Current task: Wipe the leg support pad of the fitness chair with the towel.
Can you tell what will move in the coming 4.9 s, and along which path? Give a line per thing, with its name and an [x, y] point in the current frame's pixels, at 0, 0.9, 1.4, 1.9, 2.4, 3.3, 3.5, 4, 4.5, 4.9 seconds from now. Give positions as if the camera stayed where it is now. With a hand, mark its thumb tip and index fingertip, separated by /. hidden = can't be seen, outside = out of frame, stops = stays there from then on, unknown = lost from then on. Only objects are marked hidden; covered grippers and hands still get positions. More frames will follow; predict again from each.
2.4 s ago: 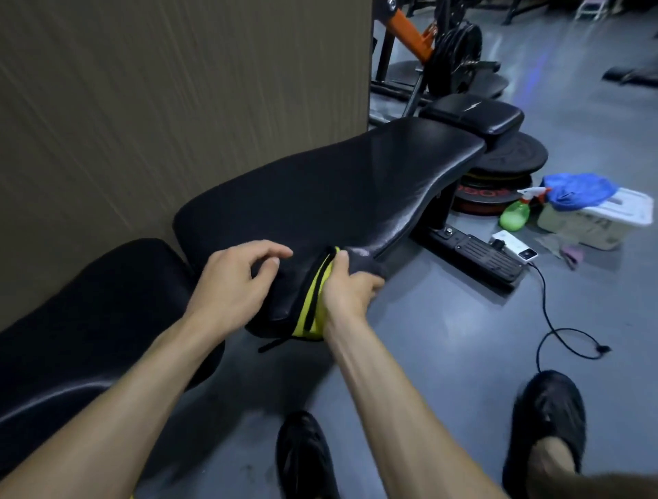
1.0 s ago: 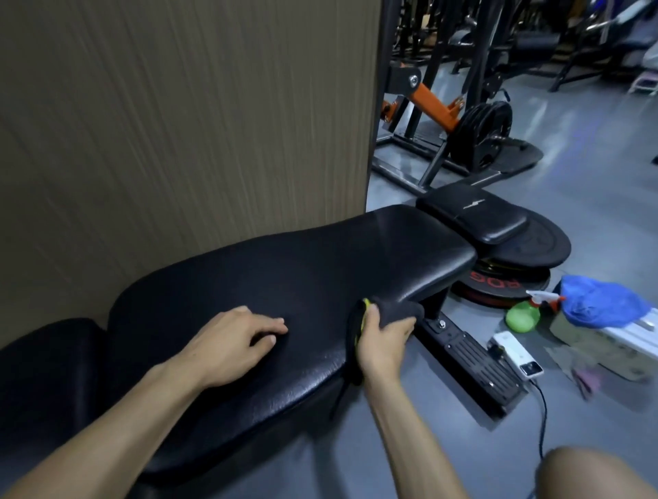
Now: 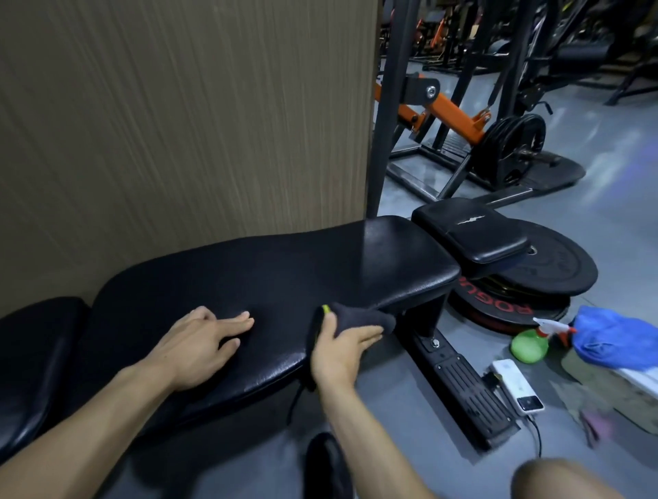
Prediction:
gray and yellow towel: [344, 325] [429, 290] [445, 286] [437, 260] [441, 259] [458, 249] [445, 222] [480, 239] [487, 250] [496, 298]
left hand: [239, 335]/[257, 311] [344, 284]/[361, 268] [354, 273]/[366, 261] [359, 266]/[368, 259] [358, 266]/[368, 258] [346, 258]/[354, 241] [348, 260]/[357, 246] [349, 261]/[357, 251] [352, 261]/[358, 253] [368, 253]/[378, 243]
right hand: [333, 312]/[381, 331] [437, 270]/[464, 280] [454, 257]/[455, 274] [408, 270]/[420, 247] [413, 270]/[422, 248] [441, 249]/[449, 232] [430, 222]/[438, 207] [451, 235]/[462, 216] [471, 279]/[467, 238] [511, 281]/[515, 280]

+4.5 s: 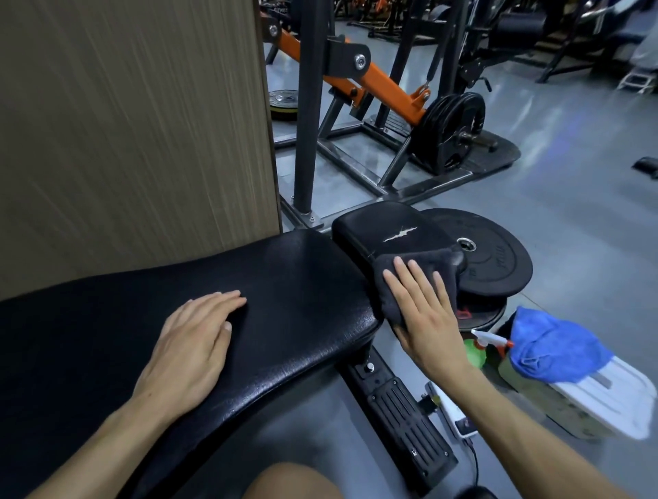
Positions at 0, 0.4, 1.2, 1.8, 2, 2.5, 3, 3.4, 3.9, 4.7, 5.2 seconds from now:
gray and yellow towel: [416, 283] [427, 343] [427, 311] [449, 276] [459, 255] [413, 210] [421, 210] [377, 197] [332, 213] [375, 290] [312, 225]
left hand: [224, 324]/[243, 302] [253, 305]/[270, 287] [358, 264]/[368, 249] [358, 264]/[368, 250] [357, 263]/[369, 249] [356, 264]/[371, 252] [355, 261]/[373, 249] [355, 263]/[373, 250] [345, 264]/[370, 251] [232, 298]/[256, 286] [205, 302]/[226, 287]
right hand: [398, 318]/[391, 269] [444, 323]/[449, 316] [437, 296]/[448, 293] [424, 266]/[474, 273] [448, 227]/[455, 239] [397, 205]/[414, 206] [388, 193]/[404, 211] [362, 217]/[357, 201] [306, 223]/[327, 228] [351, 311]/[351, 295] [259, 238]/[284, 219]

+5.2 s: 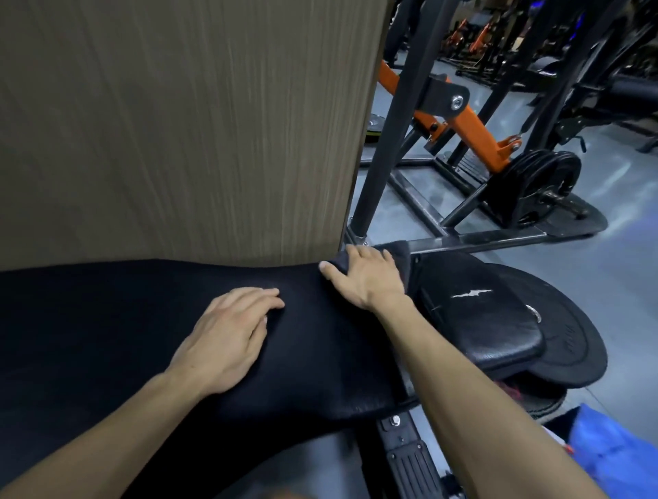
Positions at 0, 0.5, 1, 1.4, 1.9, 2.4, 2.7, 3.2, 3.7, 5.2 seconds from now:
gray and yellow towel: [378, 262] [383, 265] [223, 272] [323, 259] [256, 280] [268, 276] [183, 265] [194, 268] outside outside
left hand: [262, 318]/[282, 306] [258, 317]/[278, 309] [248, 318]/[276, 308] [110, 329]/[141, 314] outside outside/[2, 330] outside/[3, 331] outside outside outside
right hand: [324, 263]/[350, 247] [348, 275]/[366, 258] [197, 261]/[226, 269] [282, 254]/[307, 260] [202, 303]/[240, 259] [215, 293]/[251, 255] [124, 259]/[171, 256] [142, 256]/[187, 257] outside outside

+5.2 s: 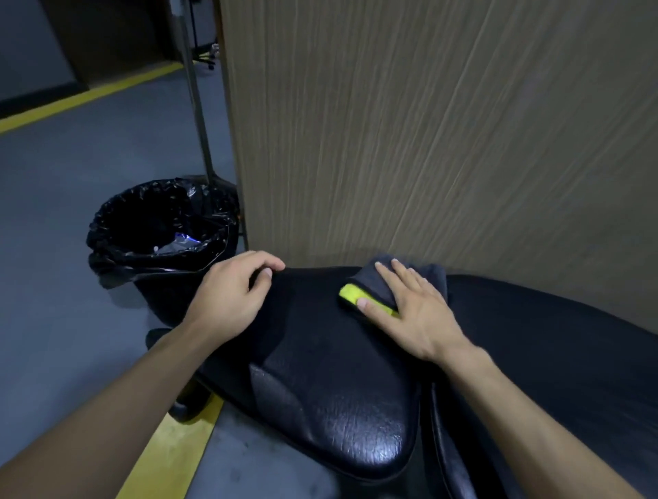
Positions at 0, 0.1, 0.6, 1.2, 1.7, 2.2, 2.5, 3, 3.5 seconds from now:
gray and yellow towel: [393, 286] [381, 274] [224, 272] [275, 341] [235, 346] outside hidden hidden outside
left hand: [265, 270]/[283, 268] [256, 270]/[273, 268] [159, 252]/[185, 239] [171, 261]/[202, 250] [118, 324]/[157, 307] outside unknown
right hand: [361, 302]/[378, 262] [358, 278]/[377, 259] [184, 271]/[217, 265] [239, 399]/[242, 331] [215, 431]/[196, 341] outside unknown

